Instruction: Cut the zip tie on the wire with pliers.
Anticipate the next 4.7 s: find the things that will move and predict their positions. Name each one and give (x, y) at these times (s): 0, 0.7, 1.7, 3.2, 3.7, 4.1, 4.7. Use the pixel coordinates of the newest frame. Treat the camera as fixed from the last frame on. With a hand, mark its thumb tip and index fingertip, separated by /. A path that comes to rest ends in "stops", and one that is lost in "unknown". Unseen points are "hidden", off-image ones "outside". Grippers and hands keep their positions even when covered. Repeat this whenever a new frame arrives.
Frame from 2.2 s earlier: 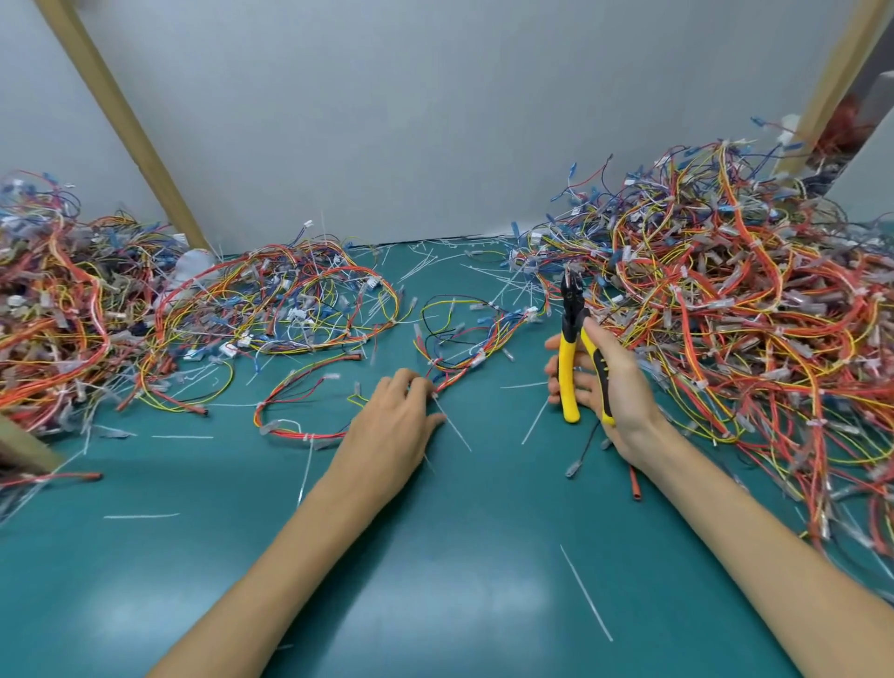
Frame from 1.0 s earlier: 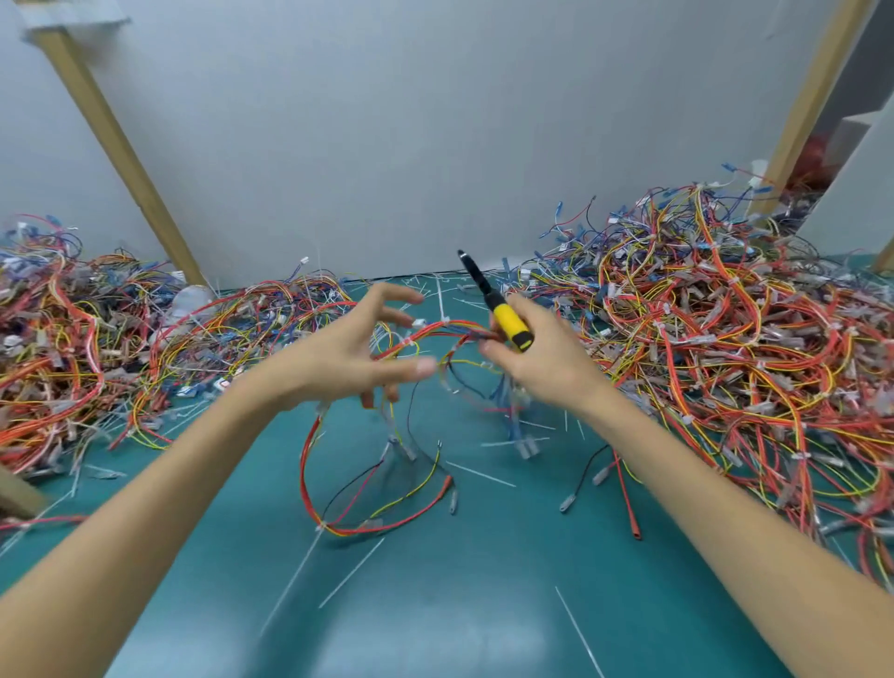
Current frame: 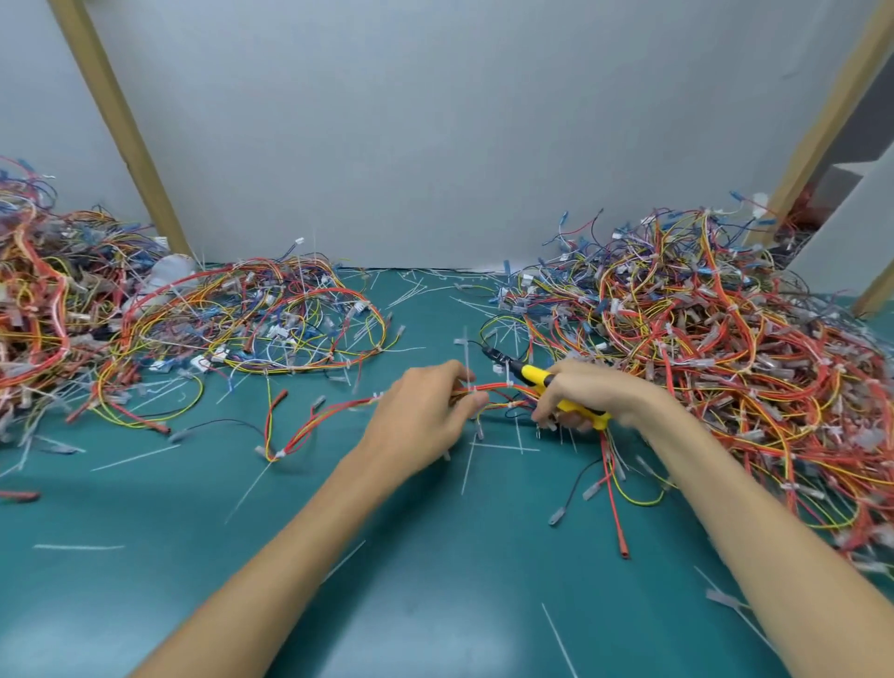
yellow-handled cutting pliers: (531, 373) (587, 369) (522, 416) (524, 419) (524, 418) (528, 422) (530, 422)
red and yellow wire harness with zip ties: (472, 391) (463, 394) (467, 411) (455, 397) stops
left hand: (485, 392)/(471, 377) (465, 387)/(450, 423) (473, 407)/(455, 430) (478, 396)/(459, 398) (469, 400)/(452, 404) (470, 402)/(451, 406) (477, 400)/(457, 406)
right hand: (534, 424)/(549, 418) (558, 383)/(557, 373) (528, 438)/(539, 392) (515, 429)/(528, 438) (517, 433)/(519, 402) (518, 429)/(528, 433) (526, 430)/(557, 454)

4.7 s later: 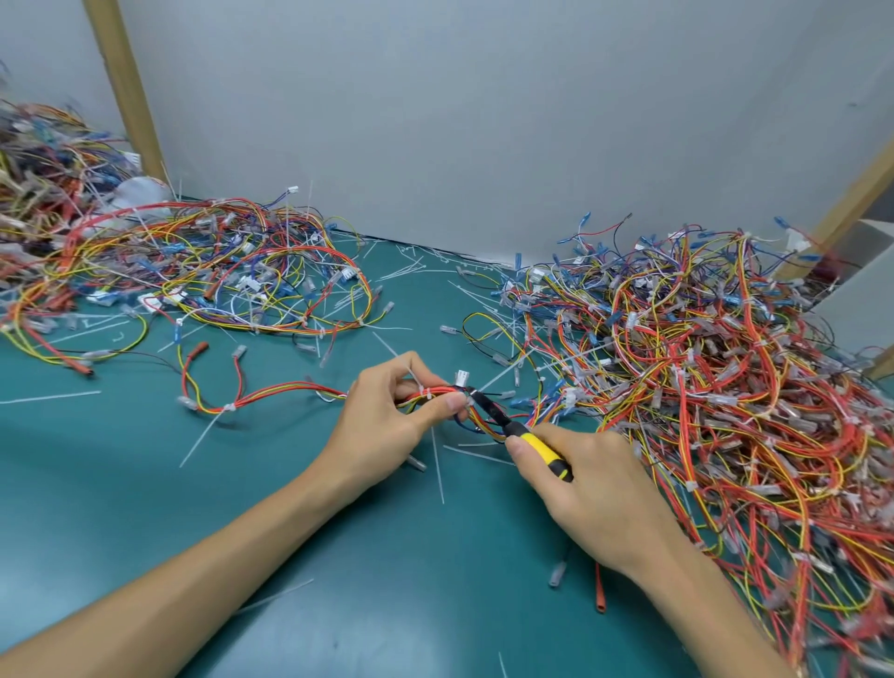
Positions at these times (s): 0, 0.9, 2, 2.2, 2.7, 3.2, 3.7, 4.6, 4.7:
yellow-handled cutting pliers: (521, 435) (517, 436) (523, 435) (523, 434) (518, 436) (516, 449) (554, 419) (528, 434) (527, 433)
left hand: (463, 398)/(438, 401) (466, 402)/(439, 405) (461, 399)/(435, 399) (461, 398)/(437, 401) (464, 404)/(438, 405) (462, 395)/(436, 397) (453, 381)/(430, 389) (455, 400)/(429, 401) (455, 401)/(428, 402)
right hand: (516, 443)/(546, 476) (509, 440)/(536, 469) (516, 437)/(537, 464) (516, 438)/(541, 469) (516, 442)/(537, 475) (507, 415)/(515, 482) (550, 420)/(527, 425) (519, 463)/(532, 422) (518, 463)/(530, 422)

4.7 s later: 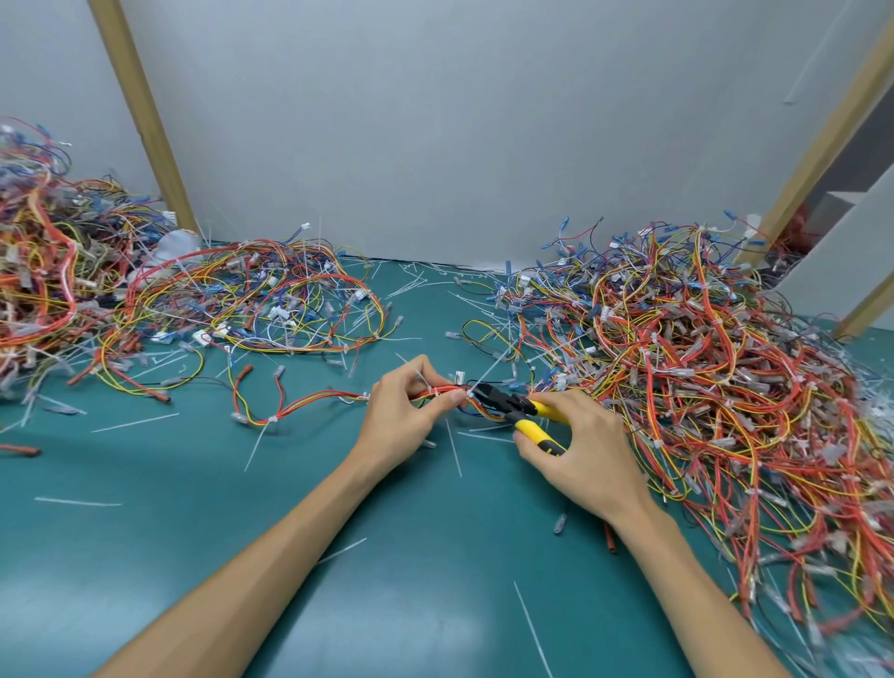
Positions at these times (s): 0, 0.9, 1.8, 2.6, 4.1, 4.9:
right hand: (517, 439)/(525, 405) (515, 441)/(523, 408) (516, 440)/(523, 406) (523, 435)/(533, 400) (509, 422)/(544, 453) (509, 423)/(552, 457)

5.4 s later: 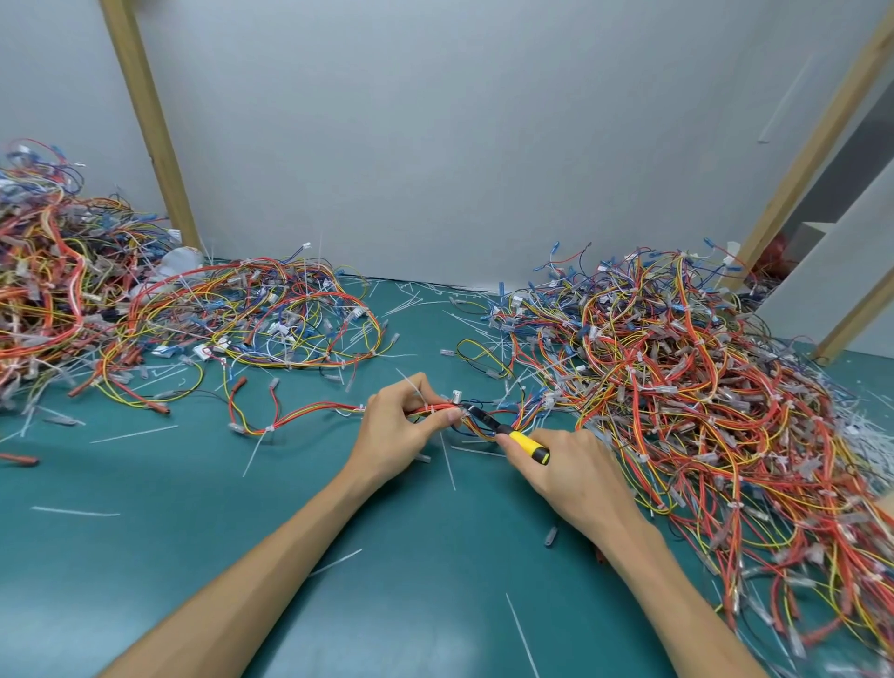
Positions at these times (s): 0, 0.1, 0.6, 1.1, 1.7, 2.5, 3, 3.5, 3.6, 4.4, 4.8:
yellow-handled cutting pliers: (513, 435) (513, 433) (548, 405) (550, 399) (525, 420) (492, 381) (502, 396) (497, 414) (492, 415) (499, 405) (506, 392)
red and yellow wire harness with zip ties: (439, 407) (439, 405) (427, 408) (421, 388) (447, 404) (422, 376) (433, 390) stops
left hand: (460, 411)/(438, 416) (459, 410)/(438, 414) (413, 426)/(409, 411) (428, 387)/(419, 405) (438, 409)/(450, 424) (428, 390)/(437, 390) (434, 395)/(432, 405) stops
right hand: (502, 435)/(547, 471) (504, 435)/(543, 468) (541, 404)/(553, 445) (528, 408)/(554, 398) (533, 399)/(503, 433) (471, 366)/(465, 380) (482, 428)/(503, 384) (493, 460)/(506, 396) (486, 460)/(499, 399) (492, 445)/(510, 391) (504, 436)/(516, 396)

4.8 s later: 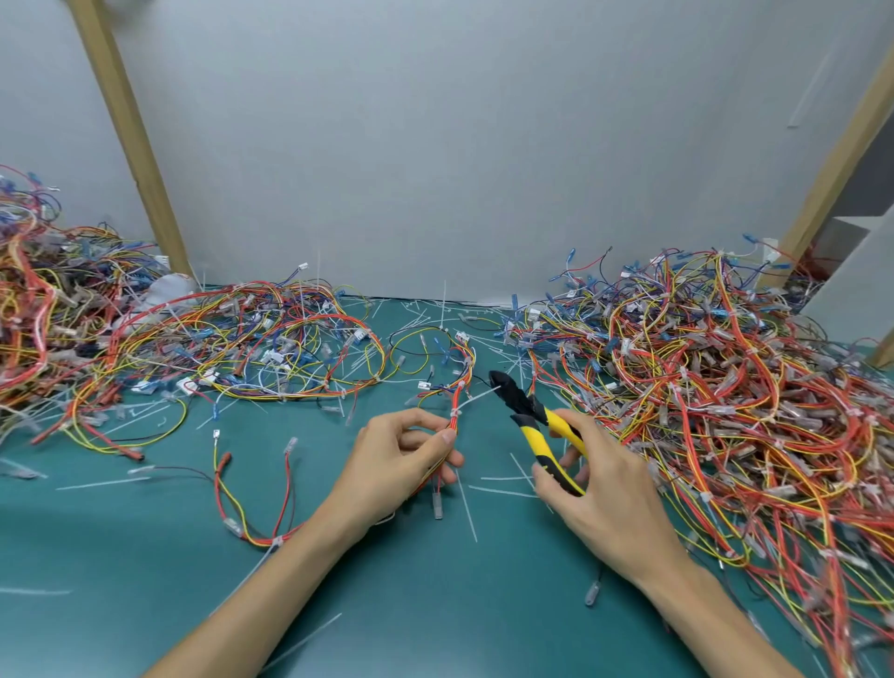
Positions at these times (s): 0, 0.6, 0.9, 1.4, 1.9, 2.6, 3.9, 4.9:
yellow-handled cutting pliers: (532, 419) (540, 409) (517, 425) (506, 436) (506, 443) stops
red and yellow wire harness with zip ties: (453, 424) (456, 420) (451, 420) (457, 431) (459, 437) (455, 443) stops
left hand: (450, 432)/(451, 437) (453, 431)/(452, 437) (448, 430)/(446, 435) (457, 440)/(454, 448) (458, 449)/(455, 459) (461, 447)/(460, 453) (467, 446)/(464, 460) (467, 447)/(463, 461)
right hand: (533, 472)/(544, 423) (535, 439)/(561, 439) (525, 460)/(547, 429) (517, 473)/(531, 424) (514, 479)/(527, 429) (518, 473)/(539, 463) (530, 479)/(536, 451) (527, 478)/(530, 439)

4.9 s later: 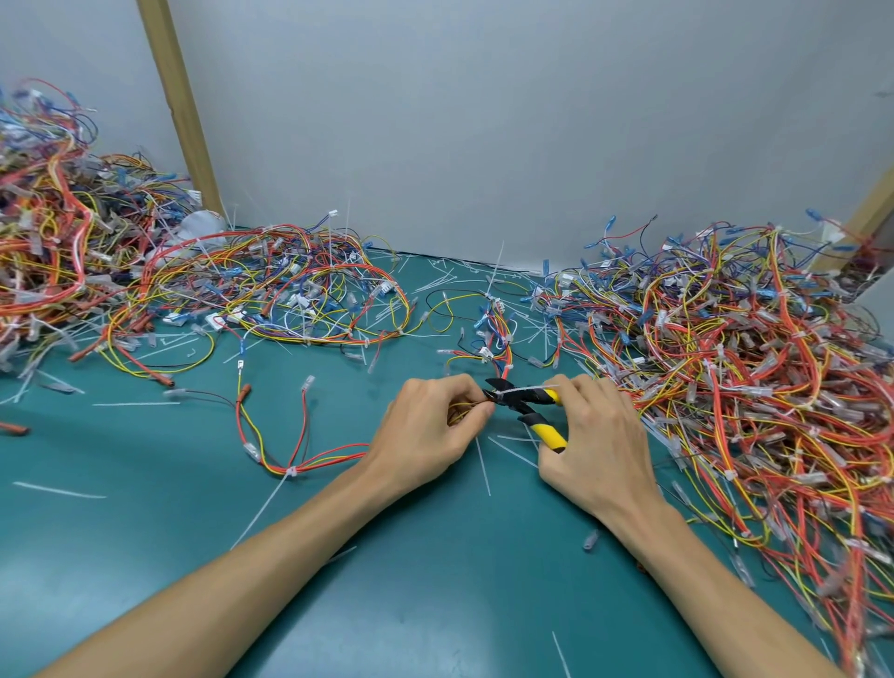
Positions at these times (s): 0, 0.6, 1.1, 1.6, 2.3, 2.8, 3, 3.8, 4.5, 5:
yellow-handled cutting pliers: (531, 407) (531, 406) (533, 408) (534, 408) (534, 410) (535, 411) (536, 410) (537, 409) (543, 410) (552, 409)
right hand: (544, 441)/(551, 403) (541, 439)/(552, 404) (543, 440)/(552, 408) (550, 442)/(559, 422) (550, 442)/(558, 428) (551, 440)/(563, 431) (550, 439)/(561, 430) (556, 445)/(562, 420) (570, 449)/(566, 423) (584, 444)/(570, 411)

